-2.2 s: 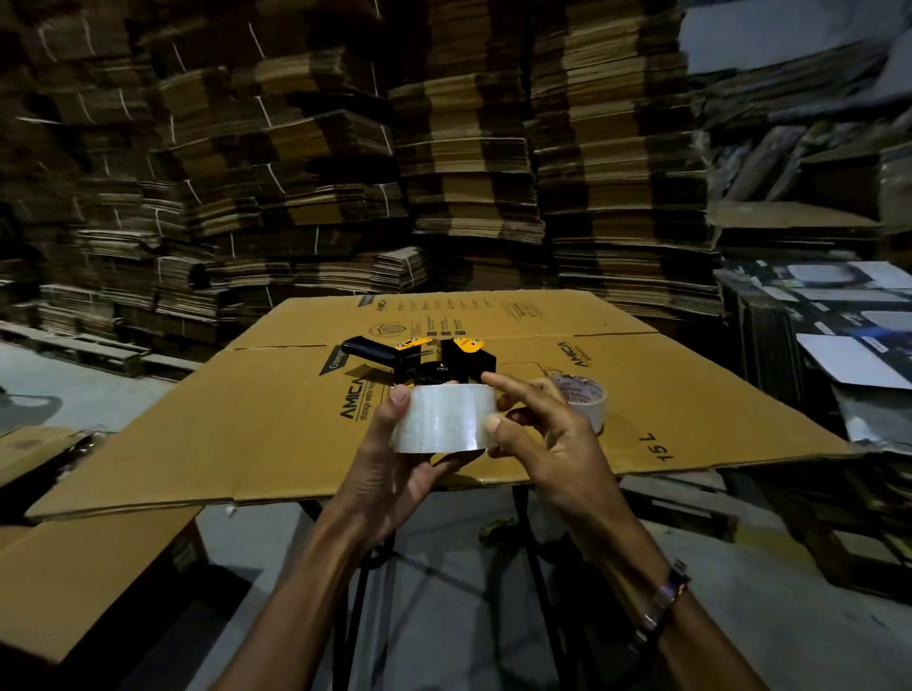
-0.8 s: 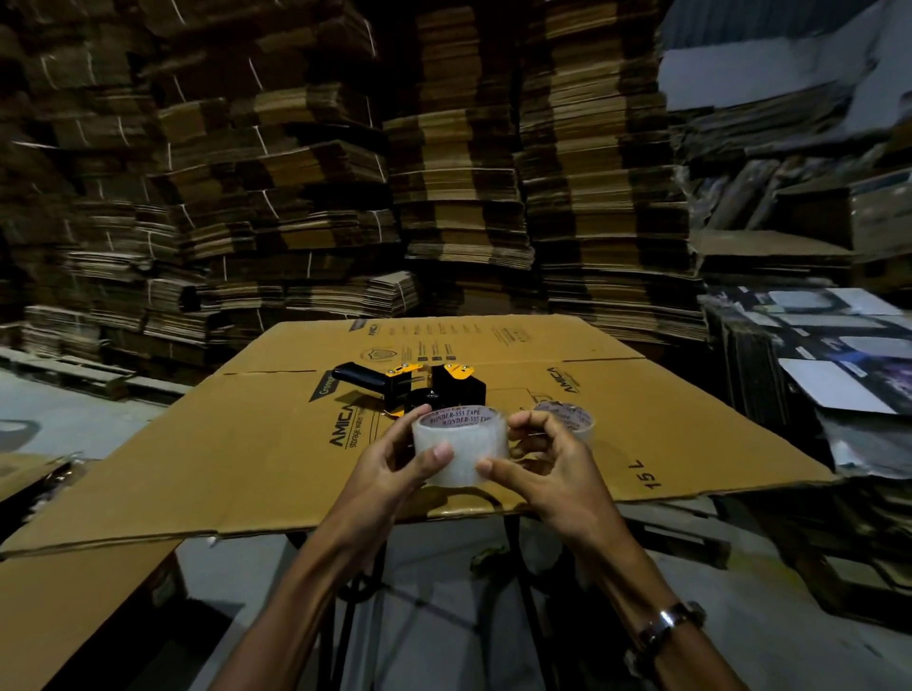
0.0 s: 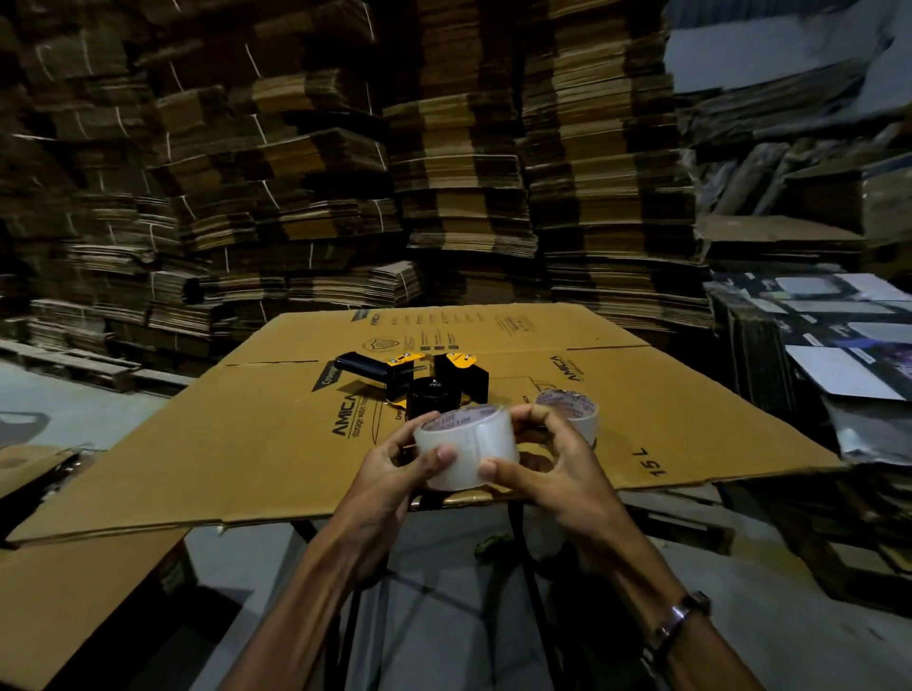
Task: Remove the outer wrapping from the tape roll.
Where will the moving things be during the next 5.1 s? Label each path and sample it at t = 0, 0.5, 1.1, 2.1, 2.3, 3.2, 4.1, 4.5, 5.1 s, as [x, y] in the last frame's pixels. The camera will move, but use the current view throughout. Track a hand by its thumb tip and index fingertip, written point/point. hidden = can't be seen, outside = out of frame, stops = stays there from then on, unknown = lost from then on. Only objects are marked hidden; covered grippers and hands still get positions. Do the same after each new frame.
full roll of clear tape: [466, 447] [447, 436] [453, 433] [456, 439] [461, 442] [458, 447] [500, 449] stops
left hand: [460, 461]/[447, 418] [470, 459]/[444, 412] [488, 479]/[427, 395] [474, 472]/[425, 414] [489, 473]/[425, 415] [483, 470]/[420, 419] [452, 432]/[456, 438] [451, 442]/[452, 441] [448, 445]/[452, 455]
right hand: [480, 472]/[503, 420] [464, 477]/[483, 421] [463, 464]/[490, 417] [488, 449]/[499, 431] [492, 452]/[503, 444] [490, 454]/[496, 445] [512, 450]/[532, 413] [500, 450]/[528, 411] [510, 441]/[523, 403]

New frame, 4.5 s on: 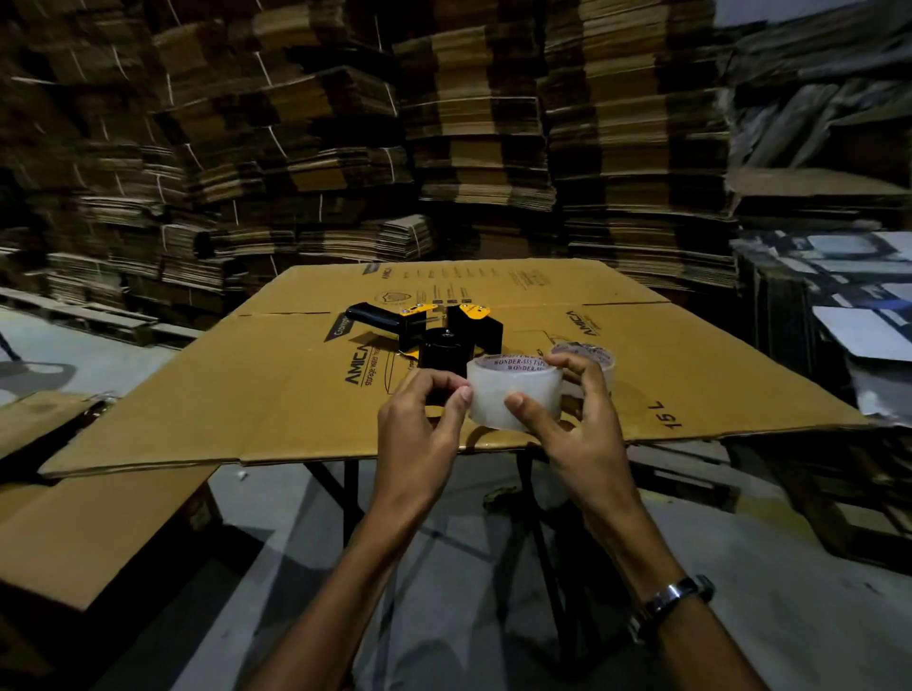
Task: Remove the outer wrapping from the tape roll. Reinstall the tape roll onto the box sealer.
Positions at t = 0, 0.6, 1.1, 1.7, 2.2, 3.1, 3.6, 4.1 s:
full roll of clear tape: [513, 390] [512, 391] [498, 395] [448, 347] [447, 326] [446, 330] [446, 333] [442, 339]
black and yellow box sealer: [437, 332] [437, 332] [437, 332] [437, 332] [437, 332] [411, 321] stops
left hand: [466, 388]/[467, 387] [463, 391]/[467, 400] [444, 399]/[449, 407] [406, 355]/[410, 358] [404, 333]/[408, 333] [436, 368]/[423, 330] [442, 384]/[426, 324] [443, 388]/[429, 324]
right hand: [516, 395]/[545, 358] [527, 387]/[541, 350] [521, 386]/[526, 356] [461, 351]/[471, 335] [454, 325]/[469, 306] [437, 361]/[461, 302] [427, 367]/[460, 301] [428, 380]/[456, 310]

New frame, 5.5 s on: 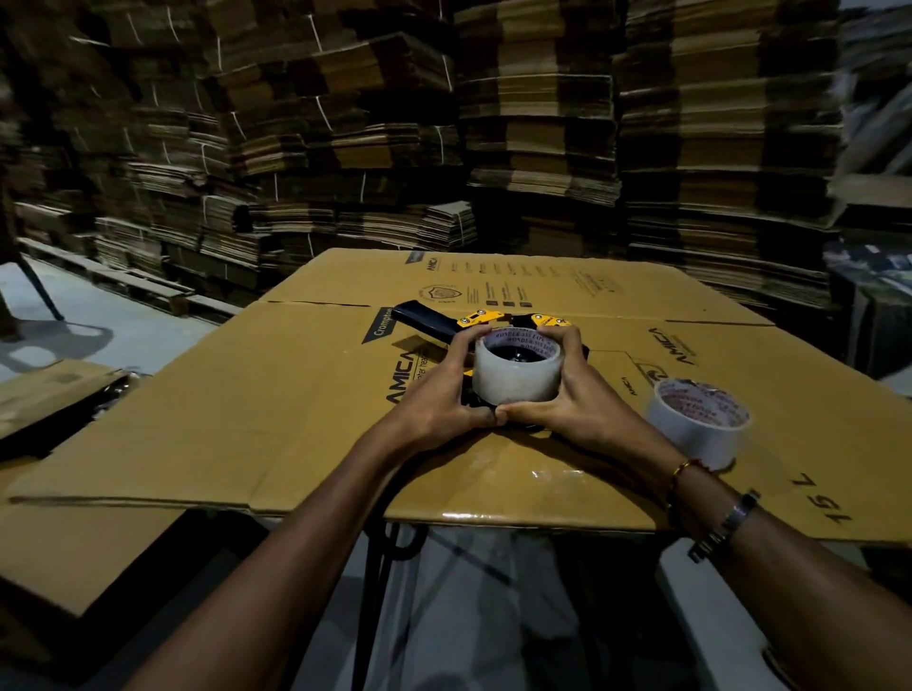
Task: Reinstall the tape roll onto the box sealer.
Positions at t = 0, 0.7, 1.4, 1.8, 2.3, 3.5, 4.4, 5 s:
full roll of clear tape: [517, 366] [517, 374] [515, 374] [524, 393] [541, 450] [535, 461] [556, 432] [560, 405]
black and yellow box sealer: [477, 326] [485, 335] [493, 360] [509, 382] [537, 464] [533, 471] [529, 425] [507, 432]
left hand: [509, 418]/[490, 322] [505, 420]/[490, 332] [505, 420]/[486, 336] [508, 439]/[492, 348] [525, 509]/[504, 390] [513, 534]/[499, 402] [467, 393]/[472, 327] [465, 423]/[448, 377]
right hand: [499, 415]/[534, 328] [499, 417]/[537, 337] [496, 415]/[538, 342] [503, 439]/[546, 356] [516, 514]/[566, 404] [509, 526]/[566, 411] [575, 490]/[568, 401] [571, 455]/[578, 369]

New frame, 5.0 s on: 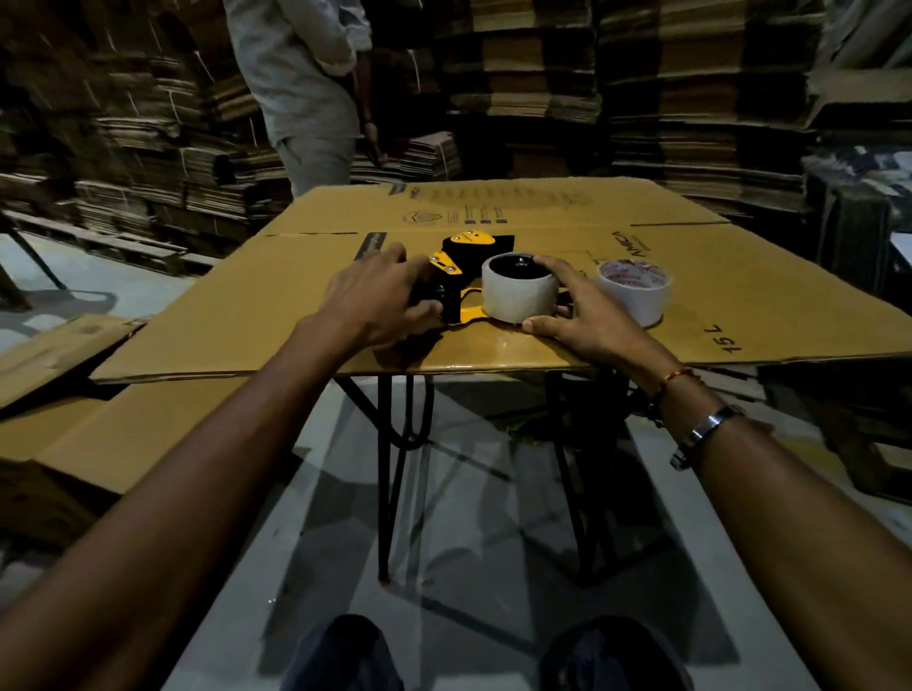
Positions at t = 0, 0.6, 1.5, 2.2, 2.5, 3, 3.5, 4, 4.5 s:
full roll of clear tape: [519, 286] [518, 272] [515, 263] [492, 265] [494, 262] [494, 263] [495, 261] [489, 263] [478, 265]
black and yellow box sealer: [459, 278] [473, 304] [499, 305] [493, 312] [498, 311] [499, 314] [500, 313] [495, 312] [499, 305]
left hand: [441, 303]/[426, 270] [475, 314]/[482, 306] [478, 313]/[443, 328] [450, 289]/[447, 287] [479, 271]/[462, 266] [472, 290]/[463, 274] [479, 291]/[473, 282] [476, 293]/[473, 293] [470, 297]/[471, 295]
right hand: [528, 324]/[532, 256] [528, 308]/[544, 245] [540, 277]/[535, 255] [508, 269]/[515, 261] [511, 269]/[513, 262] [509, 269]/[507, 264] [514, 267]/[517, 267] [505, 263]/[515, 271] [512, 250]/[517, 277]

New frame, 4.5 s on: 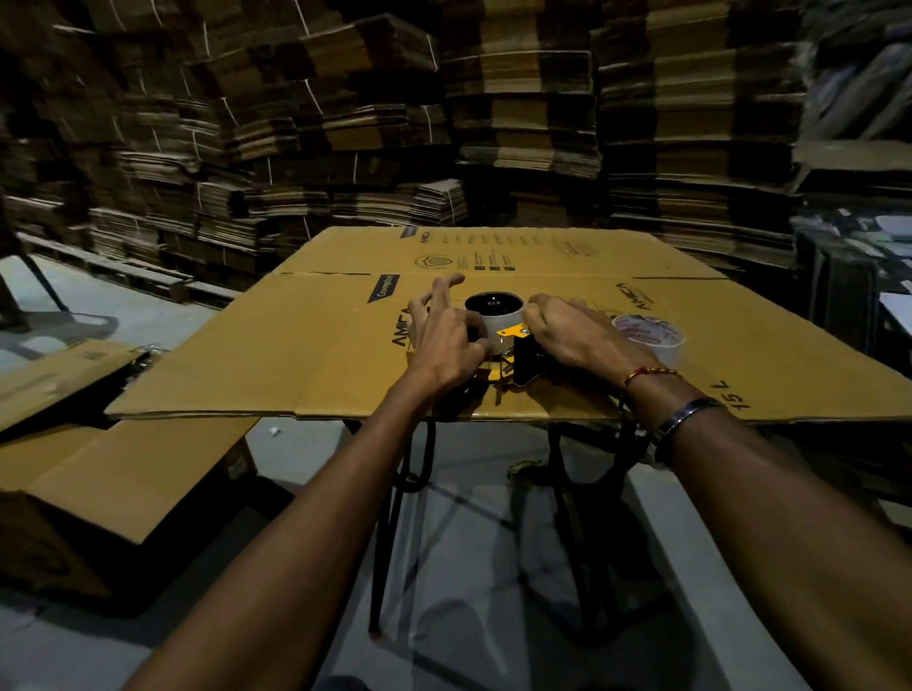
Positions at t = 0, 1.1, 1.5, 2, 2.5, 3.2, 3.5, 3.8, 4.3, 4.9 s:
full roll of clear tape: [493, 315] [496, 316] [494, 315] [491, 315] [490, 316] [484, 316] [484, 316] [485, 317] [486, 310] [494, 286]
black and yellow box sealer: [513, 355] [507, 353] [504, 352] [504, 353] [506, 354] [506, 354] [501, 362] [499, 363] [507, 355] [496, 323]
left hand: [484, 345]/[486, 343] [484, 378]/[478, 383] [464, 382]/[455, 387] [425, 376]/[417, 380] [418, 344]/[415, 345] [421, 349]/[420, 353] [418, 349]/[419, 354] [419, 348]/[418, 353] [419, 341]/[419, 346] [427, 307]/[432, 309]
right hand: [528, 303]/[530, 328] [532, 300]/[535, 296] [531, 301]/[536, 291] [531, 299]/[534, 291] [528, 299]/[525, 289] [519, 300]/[504, 297] [517, 356]/[488, 341] [510, 351]/[490, 329] [511, 322]/[538, 337] [513, 322]/[514, 347]

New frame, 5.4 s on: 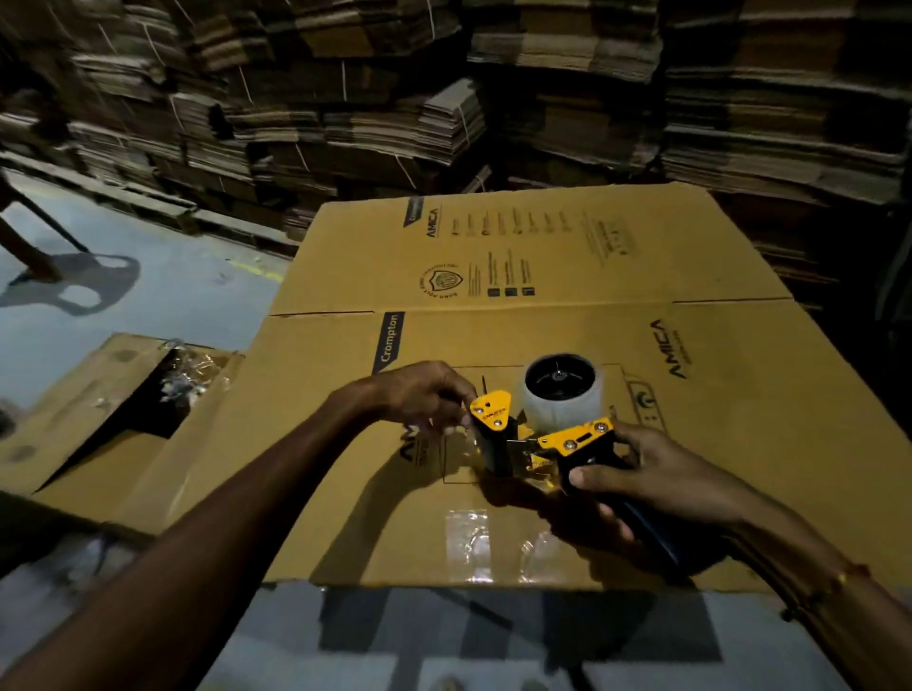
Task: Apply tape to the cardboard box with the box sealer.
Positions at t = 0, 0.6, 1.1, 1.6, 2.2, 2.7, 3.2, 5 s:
full roll of clear tape: [563, 390] [614, 385] [446, 461] [399, 503] [404, 527] [413, 571] [415, 549] hidden
black and yellow box sealer: [553, 453] [603, 483] [432, 543] [375, 585] [382, 604] [385, 636] [391, 627] hidden
left hand: [459, 414]/[469, 428] [511, 431]/[519, 448] [402, 469]/[427, 456] [389, 488]/[404, 489] [394, 495]/[422, 473] [410, 501]/[448, 450] [407, 501]/[449, 448] unknown
right hand: [575, 478]/[570, 445] [629, 530]/[627, 464] [410, 627]/[487, 517] [354, 632]/[421, 569] [362, 663]/[423, 580] [373, 681]/[429, 613] [377, 674]/[441, 612] unknown

